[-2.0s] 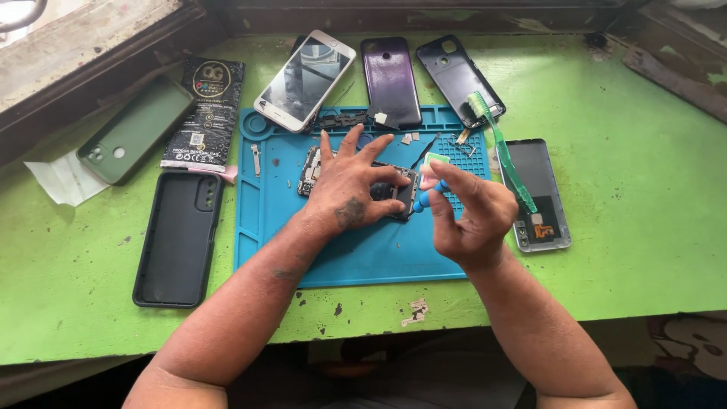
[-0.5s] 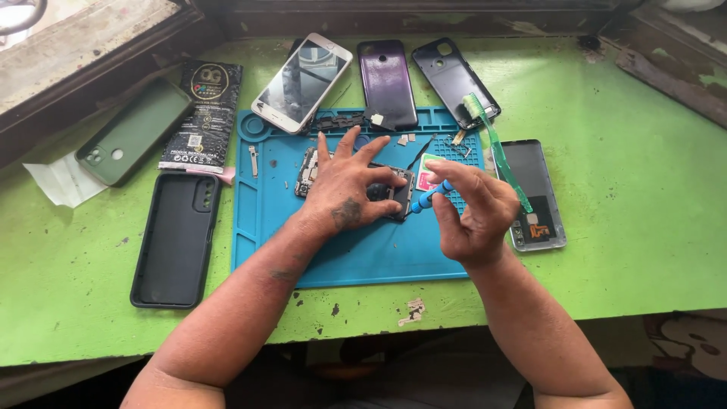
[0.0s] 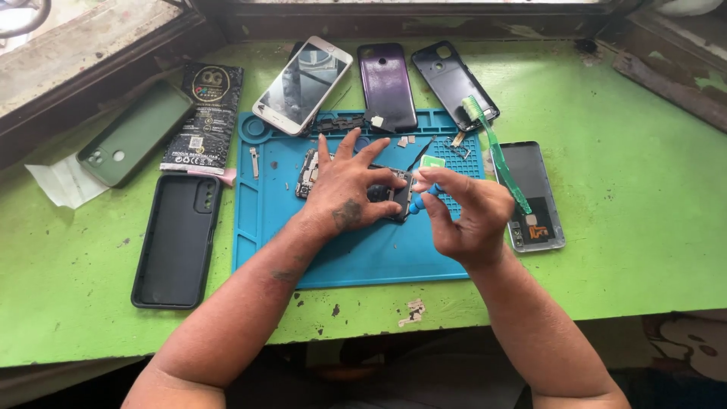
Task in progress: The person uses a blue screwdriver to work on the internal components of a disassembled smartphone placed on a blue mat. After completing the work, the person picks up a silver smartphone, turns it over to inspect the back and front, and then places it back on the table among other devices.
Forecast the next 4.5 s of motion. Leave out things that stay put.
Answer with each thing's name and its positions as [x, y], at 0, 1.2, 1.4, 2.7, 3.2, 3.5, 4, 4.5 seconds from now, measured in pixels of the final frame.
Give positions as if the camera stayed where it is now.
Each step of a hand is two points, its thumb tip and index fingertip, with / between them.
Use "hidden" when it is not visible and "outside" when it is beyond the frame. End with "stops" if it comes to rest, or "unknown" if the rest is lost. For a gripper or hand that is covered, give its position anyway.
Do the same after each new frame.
blue screwdriver: [423, 200] [423, 202] [423, 198] [471, 150] [428, 137] [424, 135] [430, 133] [448, 138]
left hand: [398, 212]/[398, 190] [399, 210]/[397, 189] [397, 211]/[397, 189] [370, 168]/[379, 127] [351, 158]/[363, 125] [348, 158]/[362, 125] [349, 156]/[361, 127] [386, 165]/[383, 145]
right hand: [424, 187]/[423, 174] [421, 191]/[423, 174] [424, 189]/[422, 168] [489, 140]/[517, 113] [442, 132]/[455, 116] [436, 130]/[446, 113] [446, 128]/[457, 109] [474, 124]/[489, 102]

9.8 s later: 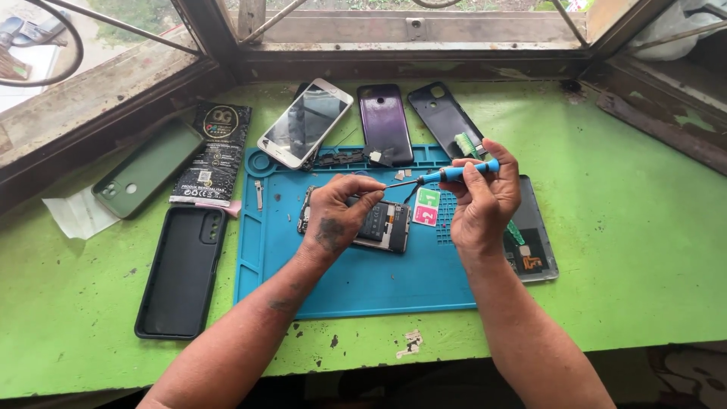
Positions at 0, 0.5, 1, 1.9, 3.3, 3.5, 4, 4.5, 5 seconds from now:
blue screwdriver: [446, 175] [447, 175] [448, 176] [443, 182] [465, 204] [453, 216] [441, 225] [434, 228] [429, 229]
left hand: [384, 193]/[383, 188] [382, 192]/[383, 188] [381, 191]/[382, 188] [379, 193]/[379, 189] [380, 208]/[385, 202] [382, 214]/[386, 206] [390, 228]/[390, 219] stops
right hand: [473, 164]/[490, 143] [472, 165]/[490, 143] [470, 166]/[489, 143] [463, 173]/[486, 147] [485, 195]/[519, 149] [473, 209]/[499, 157] [460, 219]/[472, 166] [450, 222]/[458, 174] [445, 223]/[452, 175]

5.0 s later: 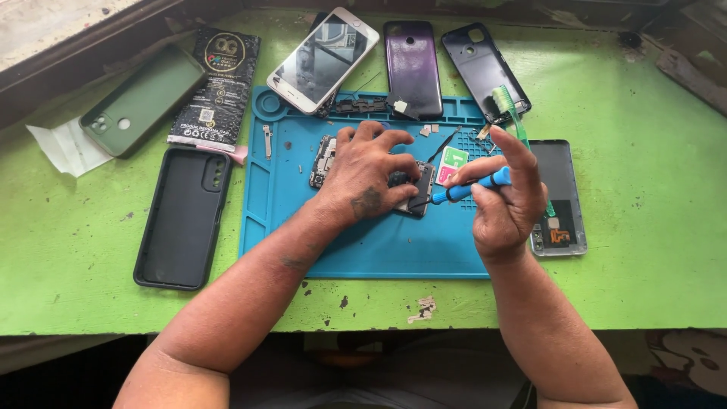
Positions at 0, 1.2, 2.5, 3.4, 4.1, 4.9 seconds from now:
blue screwdriver: [461, 191] [443, 188] [437, 194] [432, 196] stops
right hand: [479, 185]/[497, 130] [451, 188]/[458, 156] [436, 189]/[440, 158] [427, 196]/[436, 163] [429, 199]/[434, 179] [428, 188]/[436, 172]

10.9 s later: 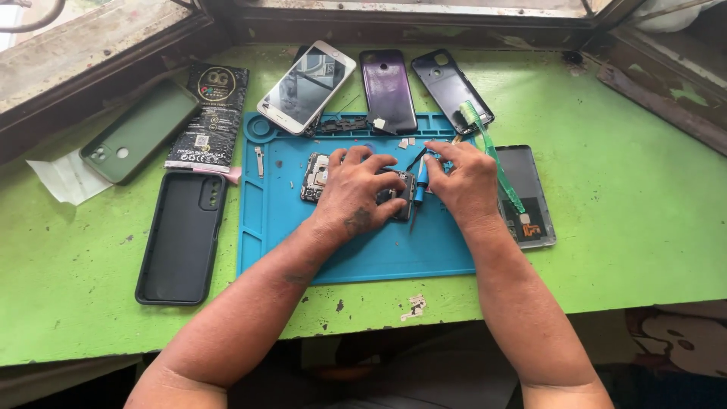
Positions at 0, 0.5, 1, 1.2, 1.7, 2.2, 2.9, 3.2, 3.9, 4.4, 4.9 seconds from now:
silver smartphone back cover: [523, 197] [523, 197] [523, 197] [523, 197] [551, 182] [557, 179] [577, 188] [572, 187] [514, 182] [421, 129] [346, 146]
left hand: [403, 203]/[398, 191] [410, 208]/[407, 194] [417, 212]/[418, 194] [439, 221]/[446, 196] [475, 228]/[487, 208] [481, 235]/[504, 204] [491, 246]/[513, 213] [497, 259]/[526, 221] [489, 229]/[520, 207] [371, 136]/[375, 122] [297, 137]/[309, 132]
right hand: [430, 157]/[427, 143] [441, 153]/[442, 138] [486, 154]/[491, 128] [486, 180]/[512, 141] [488, 208]/[524, 157] [512, 214]/[532, 152] [578, 204]/[614, 137] [566, 211]/[580, 148] [525, 193]/[554, 134] [428, 167]/[456, 111] [357, 192]/[355, 133]

